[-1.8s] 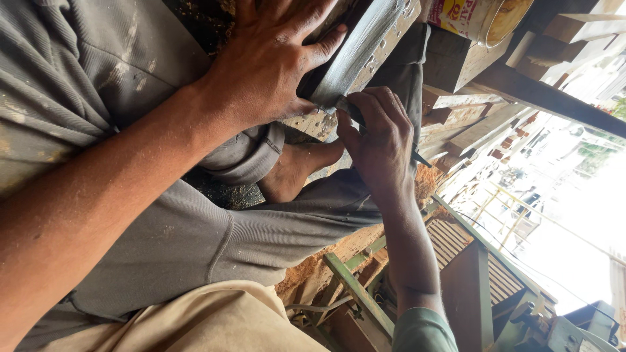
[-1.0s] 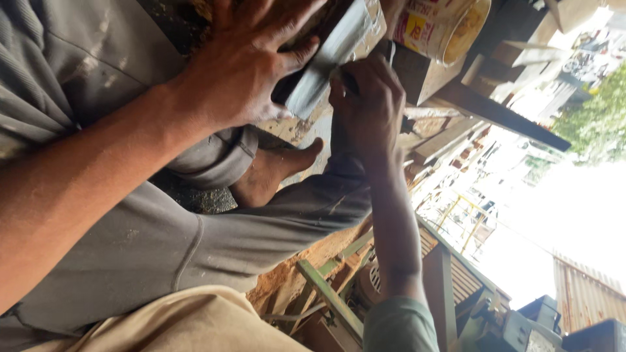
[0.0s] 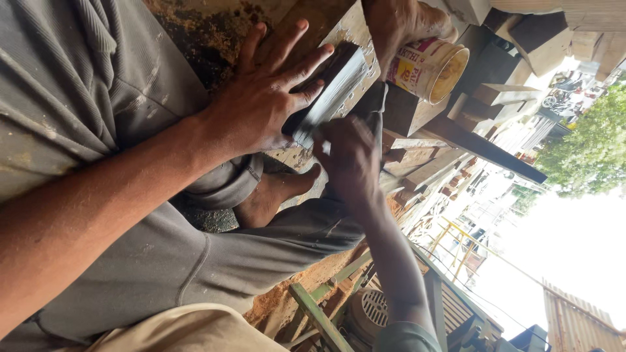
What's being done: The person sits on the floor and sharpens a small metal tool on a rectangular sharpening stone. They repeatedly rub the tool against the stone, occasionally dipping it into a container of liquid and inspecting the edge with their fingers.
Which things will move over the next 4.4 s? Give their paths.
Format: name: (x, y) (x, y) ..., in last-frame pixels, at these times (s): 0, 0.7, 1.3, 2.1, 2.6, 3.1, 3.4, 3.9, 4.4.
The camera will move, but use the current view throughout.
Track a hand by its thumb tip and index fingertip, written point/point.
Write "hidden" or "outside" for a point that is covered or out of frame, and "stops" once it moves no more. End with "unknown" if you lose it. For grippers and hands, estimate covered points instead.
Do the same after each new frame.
small metal chisel blade: (328, 147) (349, 106) (339, 124) (323, 149) (369, 86) (358, 93) (369, 82) (326, 141) (354, 95)
left hand: (293, 145)/(320, 90) (293, 145)/(319, 91) (298, 144)/(323, 88) (297, 127)/(323, 81) (294, 141)/(323, 82) (291, 141)/(322, 84) (291, 144)/(322, 87) (297, 136)/(322, 77) (287, 138)/(316, 81)
right hand: (324, 131)/(324, 128) (345, 93)/(350, 93) (334, 122)/(337, 120) (320, 133)/(323, 127) (353, 75)/(360, 72) (354, 84)/(355, 84) (357, 87)/(356, 84) (323, 126)/(326, 116) (350, 90)/(353, 88)

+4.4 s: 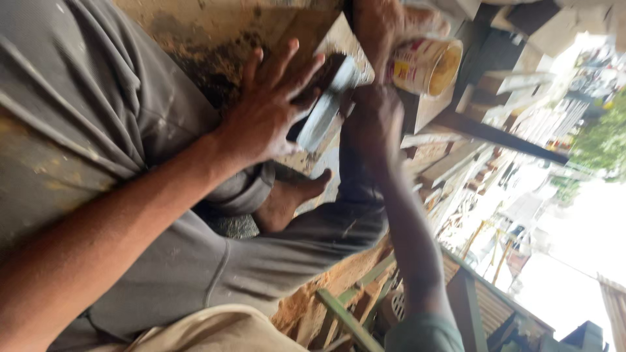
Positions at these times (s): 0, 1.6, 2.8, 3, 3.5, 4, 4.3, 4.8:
small metal chisel blade: (349, 103) (429, 267) (429, 270) (429, 277) (429, 294) (429, 322) (423, 315) (427, 304)
right hand: (345, 99)/(347, 97) (453, 280)/(420, 259) (443, 276)/(415, 255) (434, 267)/(409, 252) (442, 293)/(415, 280) (439, 334)/(418, 311) (444, 344)/(417, 318) (453, 336)/(412, 315)

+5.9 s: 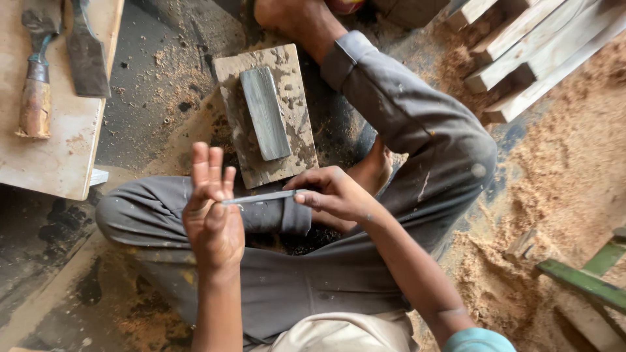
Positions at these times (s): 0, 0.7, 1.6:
small metal chisel blade: (264, 197) (323, 112) (340, 112)
left hand: (225, 208)/(225, 202) (321, 106)/(308, 92) (333, 100)/(329, 101)
right hand: (297, 199)/(287, 187) (336, 94)/(330, 81) (411, 64)/(382, 106)

